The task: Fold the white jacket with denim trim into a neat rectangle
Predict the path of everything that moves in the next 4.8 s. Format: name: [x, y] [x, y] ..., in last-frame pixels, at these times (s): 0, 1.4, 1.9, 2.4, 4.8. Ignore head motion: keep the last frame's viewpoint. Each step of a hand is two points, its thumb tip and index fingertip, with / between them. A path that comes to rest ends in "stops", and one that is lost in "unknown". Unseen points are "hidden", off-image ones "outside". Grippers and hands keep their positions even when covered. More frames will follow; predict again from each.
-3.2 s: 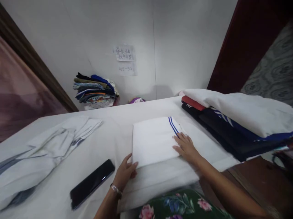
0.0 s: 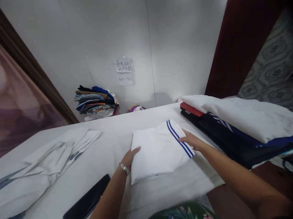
folded white garment with blue stripes: [159, 151] [206, 92] [205, 95] [205, 97] [205, 97]
white jacket with denim trim: [43, 167] [43, 167] [43, 167] [43, 167] [95, 150]
left hand: [142, 147]/[142, 147] [200, 94]/[190, 93] [199, 102]/[191, 101] [198, 130]/[195, 129] [133, 123]/[134, 124]
right hand: [179, 140]/[175, 128] [217, 86]/[221, 81] unknown

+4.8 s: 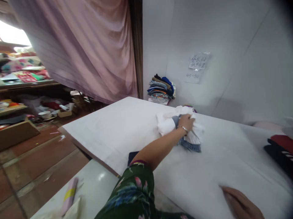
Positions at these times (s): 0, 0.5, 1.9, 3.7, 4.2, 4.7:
white jacket with denim trim: [179, 128] [207, 153] [215, 165] [213, 165] [208, 164] [212, 161]
left hand: [194, 121]/[194, 122] [215, 140]/[205, 130] [170, 125]/[171, 123] unknown

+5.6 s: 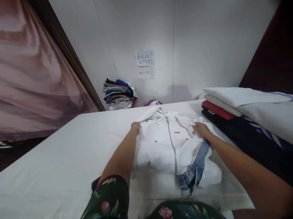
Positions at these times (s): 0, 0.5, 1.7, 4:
white jacket with denim trim: [172, 143] [166, 145] [165, 131] [172, 145]
left hand: [146, 121]/[144, 119] [121, 130]/[117, 127] [139, 99]/[138, 99] [140, 165]/[134, 156]
right hand: [194, 126]/[194, 126] [213, 126]/[213, 123] [181, 95]/[184, 91] [221, 161]/[214, 150]

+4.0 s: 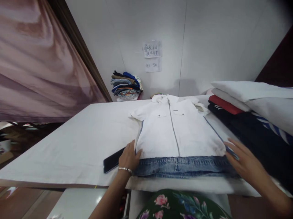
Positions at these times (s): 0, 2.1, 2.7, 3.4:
right hand: [220, 151]/[215, 141] [207, 142]/[207, 136] [206, 141]/[206, 135] [204, 139]/[205, 134]

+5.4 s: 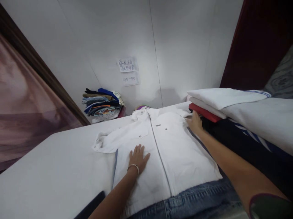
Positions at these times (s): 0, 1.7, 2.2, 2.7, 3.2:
white jacket with denim trim: hidden [158, 155] [158, 157] [158, 163] [159, 169]
left hand: [148, 154]/[144, 147] [148, 154]/[143, 147] [148, 154]/[144, 146] [147, 152]/[146, 148] [161, 169]/[162, 171]

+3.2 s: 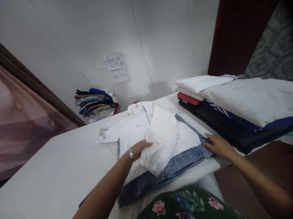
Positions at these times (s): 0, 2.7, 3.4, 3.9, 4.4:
left hand: [154, 144]/[156, 146] [181, 142]/[180, 137] [164, 144]/[164, 142] unknown
right hand: [203, 143]/[203, 134] [172, 132]/[169, 130] [178, 135]/[176, 125] [174, 152]/[170, 145] [159, 115]/[159, 112]

